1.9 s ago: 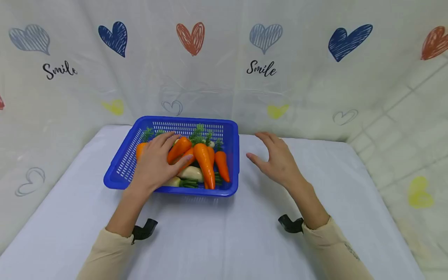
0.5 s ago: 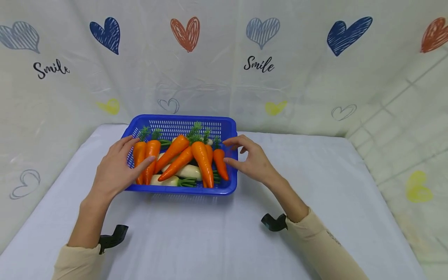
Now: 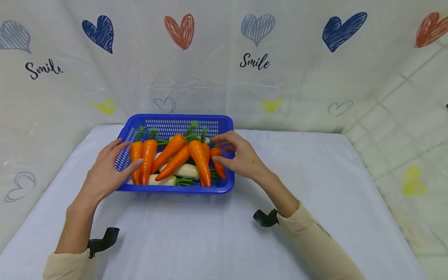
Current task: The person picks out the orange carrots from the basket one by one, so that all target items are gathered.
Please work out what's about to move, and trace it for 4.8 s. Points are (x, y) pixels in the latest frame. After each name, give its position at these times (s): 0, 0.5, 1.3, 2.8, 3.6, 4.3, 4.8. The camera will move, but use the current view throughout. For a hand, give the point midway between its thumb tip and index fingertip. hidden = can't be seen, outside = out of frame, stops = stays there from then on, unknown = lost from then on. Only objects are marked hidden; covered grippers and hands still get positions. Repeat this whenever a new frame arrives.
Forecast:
orange carrot: (200, 159) (200, 159) (200, 159) (200, 158) (203, 150) (216, 137) (225, 131)
left hand: (140, 152) (136, 154) (129, 155) (126, 163) stops
right hand: (218, 151) (208, 151) (204, 152) (200, 156) (207, 149) (222, 134) (233, 128)

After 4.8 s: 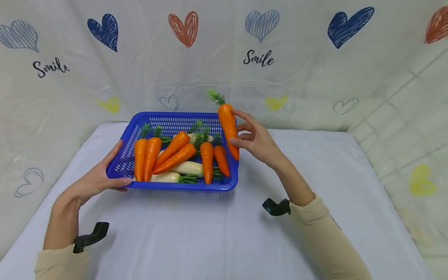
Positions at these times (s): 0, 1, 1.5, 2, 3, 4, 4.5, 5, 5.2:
orange carrot: (229, 128) (249, 130) (252, 134) (251, 140) (251, 151) stops
right hand: (237, 126) (259, 125) (262, 130) (261, 136) (258, 147) (258, 151) (260, 148) (256, 141) (253, 140)

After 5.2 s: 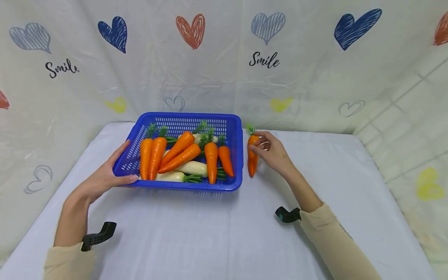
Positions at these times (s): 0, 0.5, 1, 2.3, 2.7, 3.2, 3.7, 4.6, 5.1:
right hand: (258, 141) (254, 138) (249, 134) (227, 141) (220, 143) (213, 145) (207, 147) (192, 154) (186, 159)

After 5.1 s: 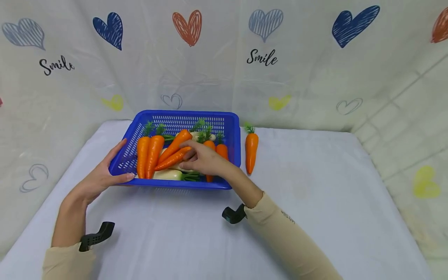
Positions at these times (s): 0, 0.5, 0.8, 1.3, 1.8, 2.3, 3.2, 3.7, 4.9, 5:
orange carrot: (176, 157) (175, 157) (176, 157) (179, 159) (187, 158) (189, 158) (196, 150) (198, 146) (215, 131) (217, 130)
right hand: (184, 157) (181, 159) (181, 157) (183, 159) (184, 159) (186, 161) (194, 153) (197, 148) (214, 136) (217, 135)

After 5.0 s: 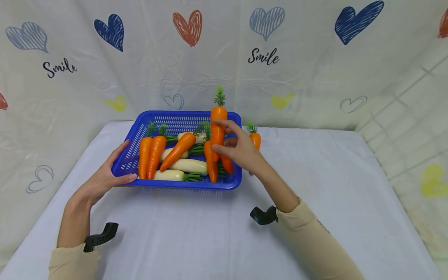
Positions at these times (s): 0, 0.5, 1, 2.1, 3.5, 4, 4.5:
orange carrot: (218, 131) (229, 128) (244, 130) (256, 142) (267, 153) (267, 151) (265, 149)
right hand: (218, 135) (231, 131) (246, 133) (260, 142) (270, 154) (273, 149) (273, 150)

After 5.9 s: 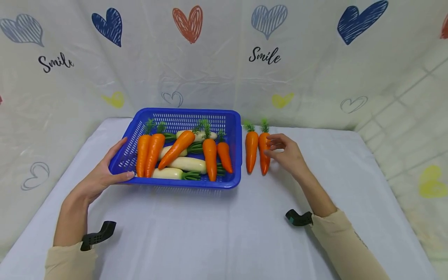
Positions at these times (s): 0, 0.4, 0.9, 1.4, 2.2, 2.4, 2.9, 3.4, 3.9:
orange carrot: (225, 156) (225, 156) (225, 156) (225, 156) (225, 156) (225, 156) (224, 156) (224, 156) (227, 147)
right hand: (272, 144) (265, 141) (255, 139) (246, 147) (238, 157) (234, 162) (228, 162) (227, 163) (233, 148)

